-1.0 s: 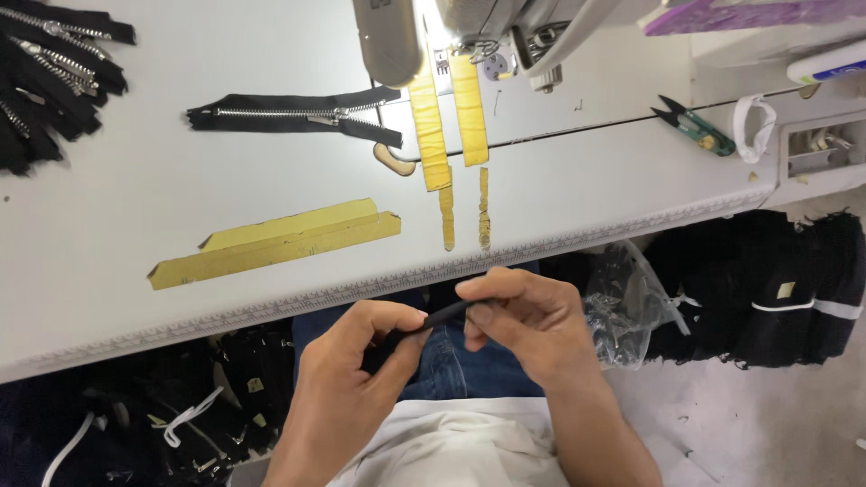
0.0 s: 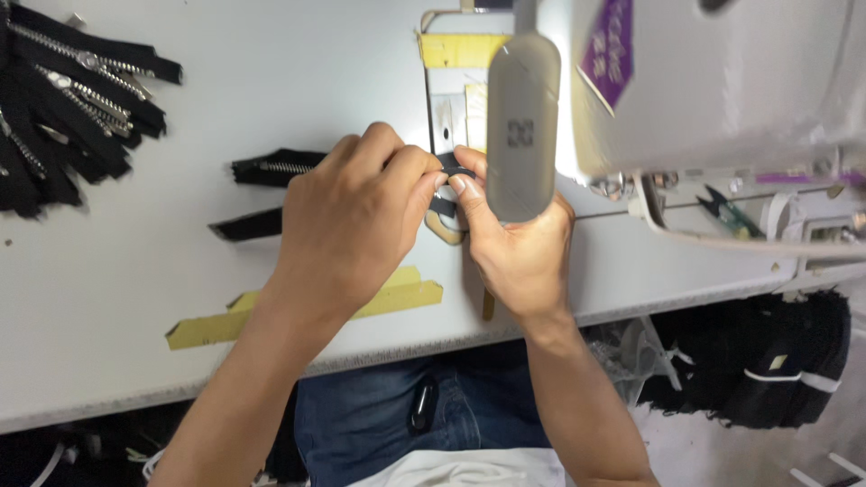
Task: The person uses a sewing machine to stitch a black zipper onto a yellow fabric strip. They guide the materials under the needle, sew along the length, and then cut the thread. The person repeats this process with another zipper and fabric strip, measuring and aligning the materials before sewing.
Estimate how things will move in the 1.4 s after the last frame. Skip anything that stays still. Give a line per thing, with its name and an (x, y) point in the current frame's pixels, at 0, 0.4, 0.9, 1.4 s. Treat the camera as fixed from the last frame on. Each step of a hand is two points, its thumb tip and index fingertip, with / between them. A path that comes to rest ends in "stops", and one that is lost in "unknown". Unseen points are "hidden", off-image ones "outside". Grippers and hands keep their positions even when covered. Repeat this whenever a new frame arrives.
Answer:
black zipper with metal teeth: (314, 169) (314, 169) (323, 186) (301, 231)
left hand: (434, 183)/(420, 188) (427, 167)/(410, 171) (450, 185)/(424, 192) (496, 193)/(477, 210)
right hand: (466, 184)/(467, 158) (452, 163)/(455, 135) (476, 190)/(480, 189) (532, 209)/(535, 187)

